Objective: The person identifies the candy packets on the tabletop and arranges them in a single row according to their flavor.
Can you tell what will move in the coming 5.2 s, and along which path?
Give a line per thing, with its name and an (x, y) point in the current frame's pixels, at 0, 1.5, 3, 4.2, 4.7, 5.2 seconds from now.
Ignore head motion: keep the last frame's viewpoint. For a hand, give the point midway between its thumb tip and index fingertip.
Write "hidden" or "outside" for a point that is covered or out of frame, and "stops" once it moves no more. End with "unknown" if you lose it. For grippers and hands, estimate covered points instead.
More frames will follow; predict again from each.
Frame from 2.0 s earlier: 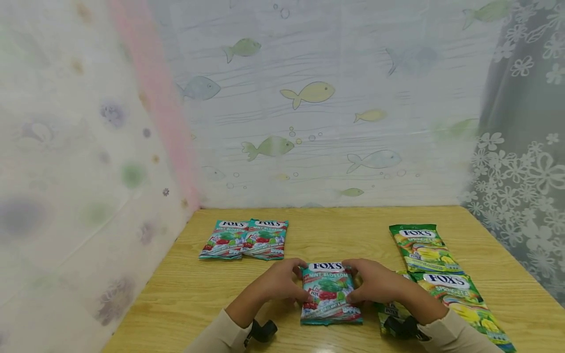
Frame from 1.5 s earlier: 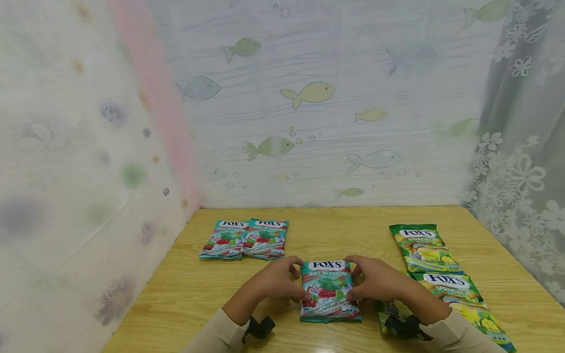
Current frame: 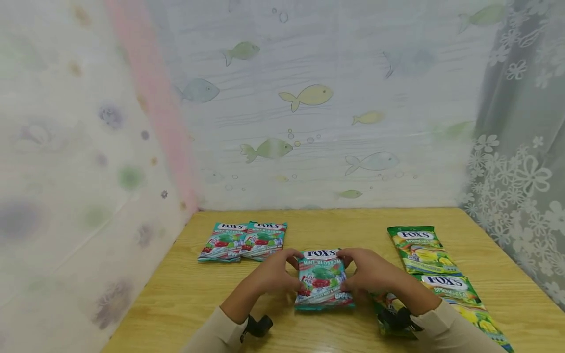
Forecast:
teal Fox's Mint Blossom candy packet: (322, 279) (310, 246) (303, 243) stops
left hand: (304, 271) (293, 238) (286, 239) (289, 247) stops
right hand: (334, 270) (323, 239) (317, 242) (313, 247) stops

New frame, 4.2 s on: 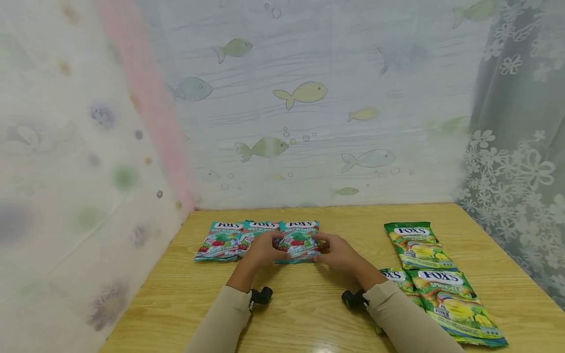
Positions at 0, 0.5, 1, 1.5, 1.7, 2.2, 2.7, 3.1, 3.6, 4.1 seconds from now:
left hand: (286, 245) (285, 246) (286, 246) (286, 244) (287, 241) (306, 241) (333, 238) (353, 231) (374, 229) (390, 239)
right hand: (310, 245) (311, 245) (311, 244) (311, 242) (310, 240) (326, 236) (368, 221) (403, 210) (426, 206) (435, 217)

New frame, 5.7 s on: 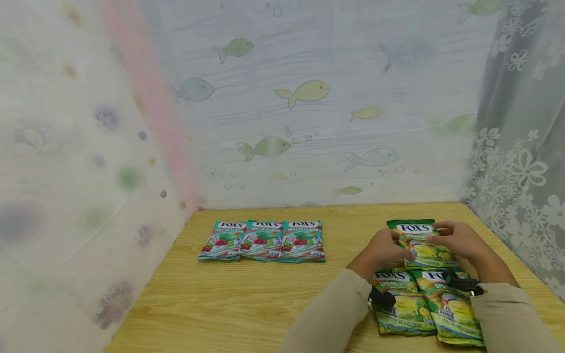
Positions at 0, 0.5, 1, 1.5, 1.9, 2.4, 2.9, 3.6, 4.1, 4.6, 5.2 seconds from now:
green Fox's Spring Tea candy packet: (421, 243) (418, 238) (412, 232) (404, 228) (398, 226) (390, 222) (381, 224) (367, 225) (359, 229) (350, 232) (346, 236)
left hand: (405, 246) (402, 240) (394, 231) (383, 225) (377, 223) (369, 220) (360, 221) (347, 224) (339, 228) (332, 231) (327, 235)
right hand: (427, 231) (425, 226) (423, 221) (414, 218) (409, 216) (400, 213) (391, 213) (379, 214) (370, 219) (362, 226) (355, 230)

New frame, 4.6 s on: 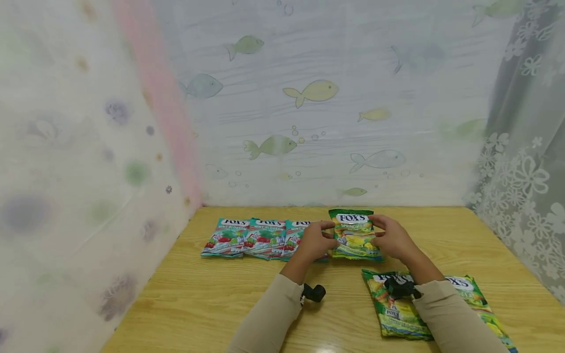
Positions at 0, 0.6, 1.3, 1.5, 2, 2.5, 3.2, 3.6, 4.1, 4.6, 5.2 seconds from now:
left hand: (336, 232) (331, 235) (330, 237) (330, 237) (329, 238) (329, 238) (330, 240) (336, 245) (341, 253) (354, 270) (366, 290)
right hand: (366, 228) (359, 232) (359, 237) (358, 238) (357, 239) (357, 239) (358, 241) (366, 245) (380, 253) (393, 267) (403, 284)

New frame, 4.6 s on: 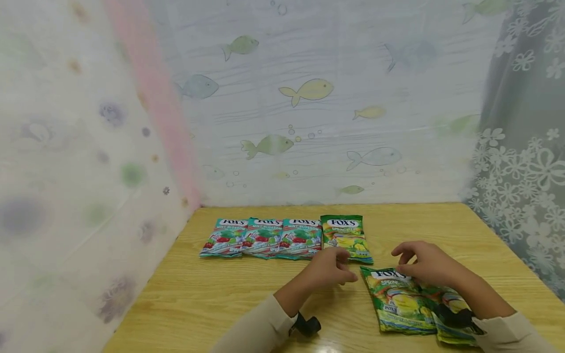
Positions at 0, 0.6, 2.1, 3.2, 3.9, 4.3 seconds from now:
green Fox's Spring Tea candy packet: (398, 299) (399, 299) (383, 295) (373, 291) (375, 289) (376, 286)
left hand: (352, 267) (363, 286) (352, 282) (345, 280) (349, 283) (352, 280)
right hand: (390, 263) (400, 279) (378, 281) (382, 276) stops

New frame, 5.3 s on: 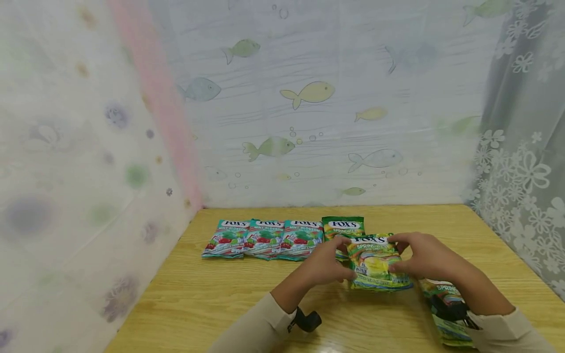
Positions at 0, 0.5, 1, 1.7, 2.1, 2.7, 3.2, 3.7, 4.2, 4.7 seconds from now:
green Fox's Spring Tea candy packet: (376, 263) (380, 246) (382, 235) (386, 230) (388, 235) (389, 242) stops
left hand: (353, 258) (357, 243) (360, 231) (365, 226) (369, 232) (370, 237) stops
right hand: (384, 256) (387, 241) (393, 230) (399, 227) (401, 231) (400, 239) stops

